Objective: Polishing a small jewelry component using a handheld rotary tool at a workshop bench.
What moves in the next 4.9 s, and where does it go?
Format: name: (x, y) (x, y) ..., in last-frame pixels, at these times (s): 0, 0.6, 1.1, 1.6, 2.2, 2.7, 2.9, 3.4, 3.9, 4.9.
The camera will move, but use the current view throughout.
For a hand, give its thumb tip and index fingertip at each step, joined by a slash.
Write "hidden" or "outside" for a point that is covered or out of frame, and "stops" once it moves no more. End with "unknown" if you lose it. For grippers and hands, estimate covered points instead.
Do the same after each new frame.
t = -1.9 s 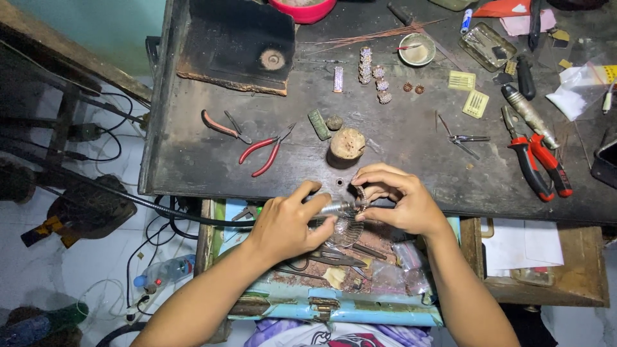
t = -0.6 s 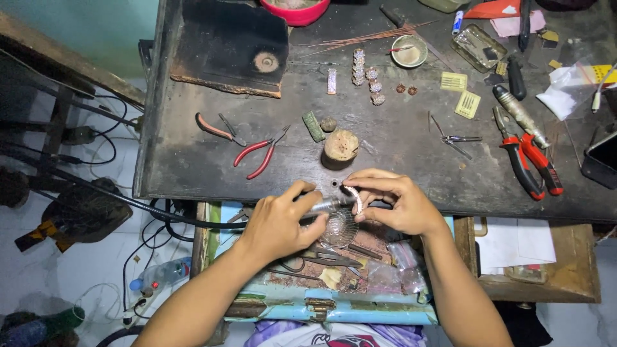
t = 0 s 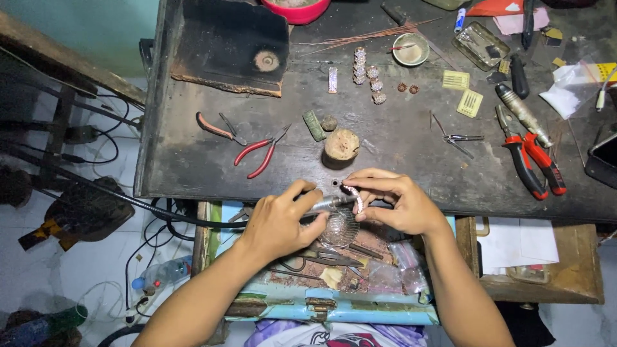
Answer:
silver rotary tool handpiece with black flexible shaft: (324, 203) (321, 199) (324, 206) (326, 210) (326, 210) (325, 209) (321, 200) (306, 193) (306, 190) (315, 201)
curved gem-studded jewelry piece: (358, 198) (357, 196) (356, 195) (356, 195) (356, 195) (356, 195) (356, 195) (357, 193) (361, 177) (357, 186)
left hand: (323, 215)/(322, 201) (323, 213)/(321, 200) (324, 216)/(322, 202) (325, 219)/(324, 203) (325, 218)/(324, 203) (326, 219)/(324, 204) (324, 215)/(322, 201) (314, 201)/(311, 191) (310, 199)/(307, 190) (318, 210)/(315, 197)
right hand: (357, 215)/(348, 182) (355, 217)/(349, 184) (352, 217)/(351, 184) (353, 216)/(351, 183) (352, 215)/(351, 183) (353, 215)/(350, 183) (353, 215)/(350, 183) (355, 215)/(353, 179) (379, 172)/(367, 173) (358, 206)/(356, 167)

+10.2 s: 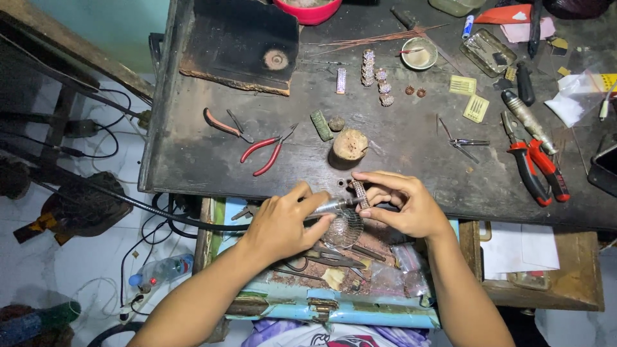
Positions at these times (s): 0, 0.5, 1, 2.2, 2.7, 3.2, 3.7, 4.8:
silver rotary tool handpiece with black flexible shaft: (328, 207) (321, 195) (328, 205) (323, 198) (328, 211) (323, 198) (326, 202) (320, 193)
left hand: (328, 214)/(327, 200) (323, 207)/(321, 192) (327, 215)/(327, 198) (325, 211)/(324, 196) (327, 219)/(328, 204) (325, 210)/(324, 195) (327, 215)/(327, 197) (323, 204)/(320, 185)

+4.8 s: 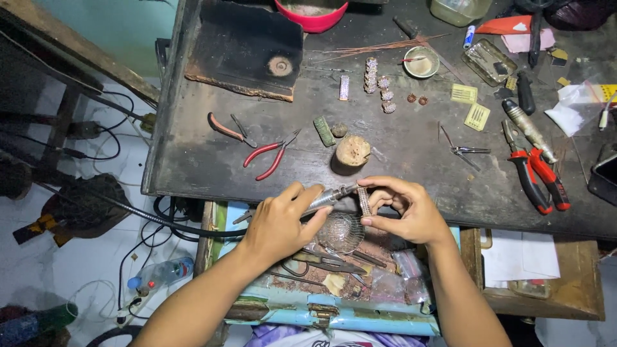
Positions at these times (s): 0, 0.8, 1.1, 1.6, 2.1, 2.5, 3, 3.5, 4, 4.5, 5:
left hand: (326, 209)/(323, 191) (323, 206)/(319, 187) (324, 206)/(320, 189) (326, 208)/(320, 186) (325, 217)/(325, 193) (327, 217)/(329, 200) stops
right hand: (367, 220)/(365, 183) (368, 213)/(371, 180) (375, 194)/(372, 187) (366, 208)/(374, 190) (364, 214)/(365, 172) stops

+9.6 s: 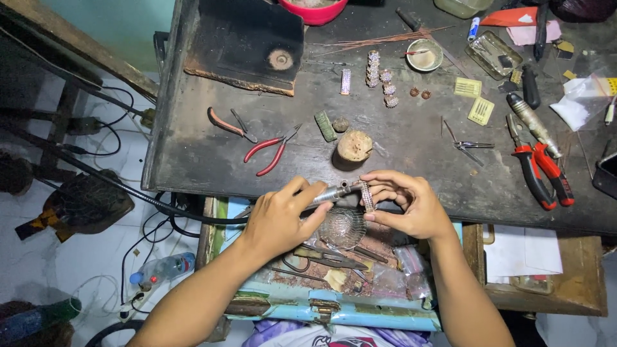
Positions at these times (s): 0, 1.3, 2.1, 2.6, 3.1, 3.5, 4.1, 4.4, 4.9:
curved gem-studded jewelry piece: (367, 196) (366, 197) (366, 197) (366, 196) (369, 191) (367, 189) (378, 181) (382, 180) (376, 185)
right hand: (367, 218)/(367, 179) (365, 220)/(368, 180) (365, 221)/(368, 181) (364, 220)/(366, 179) (366, 214)/(370, 172) (366, 211)/(367, 170) (378, 205)/(376, 164) (373, 192)/(374, 167) (372, 190)/(374, 180)

